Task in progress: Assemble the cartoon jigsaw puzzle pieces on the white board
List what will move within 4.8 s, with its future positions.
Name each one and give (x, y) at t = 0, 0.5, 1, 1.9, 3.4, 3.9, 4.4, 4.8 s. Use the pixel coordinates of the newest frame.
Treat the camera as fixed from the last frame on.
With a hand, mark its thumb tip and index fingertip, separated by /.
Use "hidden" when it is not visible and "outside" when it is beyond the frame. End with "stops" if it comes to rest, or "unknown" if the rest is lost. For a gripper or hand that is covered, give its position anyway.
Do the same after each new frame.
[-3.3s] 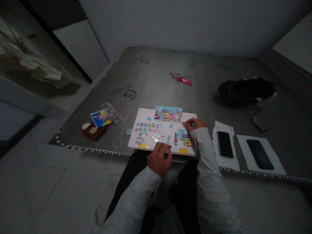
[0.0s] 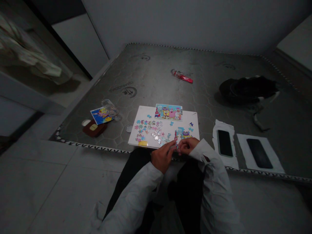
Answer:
light blue patterned puzzle piece: (177, 146) (177, 145) (180, 139) stops
right hand: (177, 151)/(177, 151) (178, 146)/(182, 148) (180, 141)/(182, 140) stops

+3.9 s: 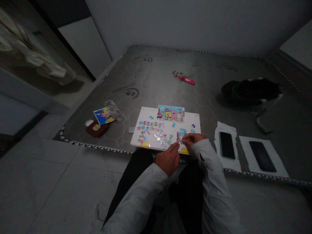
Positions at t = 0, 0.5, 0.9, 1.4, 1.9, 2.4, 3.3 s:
light blue patterned puzzle piece: (181, 140) (181, 141) (181, 141) (187, 134) stops
right hand: (183, 141)/(182, 140) (182, 141)/(182, 141) (183, 142)/(182, 141) (188, 137)/(189, 134) (188, 138)/(189, 136) (189, 138)/(190, 137) (187, 135)/(189, 136)

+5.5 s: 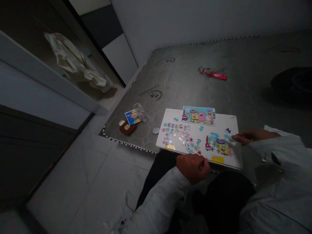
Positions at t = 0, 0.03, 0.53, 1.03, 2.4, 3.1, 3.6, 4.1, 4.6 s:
dark blue and white puzzle piece: (228, 130) (228, 130) (228, 130) (228, 130) hidden (225, 130) (218, 140) (210, 151) (209, 151)
left hand: (205, 160)/(200, 167) (205, 161)/(200, 167) (188, 150)/(188, 149) (182, 146)/(179, 140) (181, 145)/(181, 141) (186, 147)/(189, 145) (194, 152)/(197, 149) (200, 157)/(204, 151) (201, 158)/(205, 151)

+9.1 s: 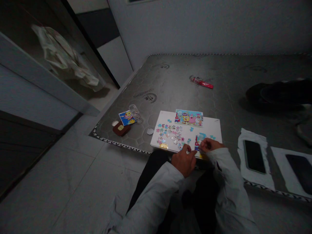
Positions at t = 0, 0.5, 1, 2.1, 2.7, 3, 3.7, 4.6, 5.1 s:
left hand: (194, 157)/(197, 152) (193, 157)/(197, 152) (193, 157)/(196, 152) (190, 153)/(193, 148) (182, 149)/(177, 142) (190, 155)/(188, 149) (196, 158)/(197, 148) stops
right hand: (200, 148)/(202, 147) (199, 148)/(201, 148) (200, 148)/(201, 148) (203, 145)/(210, 146) (209, 147)/(214, 147) (211, 147)/(214, 148) (201, 146)/(207, 146) (204, 146)/(209, 147) (200, 150)/(202, 148)

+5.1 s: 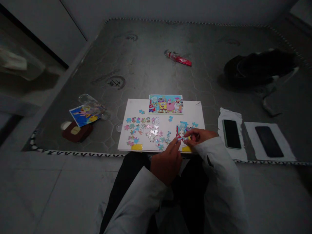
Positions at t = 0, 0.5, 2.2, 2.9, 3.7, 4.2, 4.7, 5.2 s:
left hand: (177, 152)/(180, 141) (177, 152)/(180, 141) (149, 140)/(153, 133) (142, 136)/(143, 133) (125, 131)/(127, 128) (131, 132)/(133, 128) (134, 126)/(135, 122) (147, 120)/(146, 118)

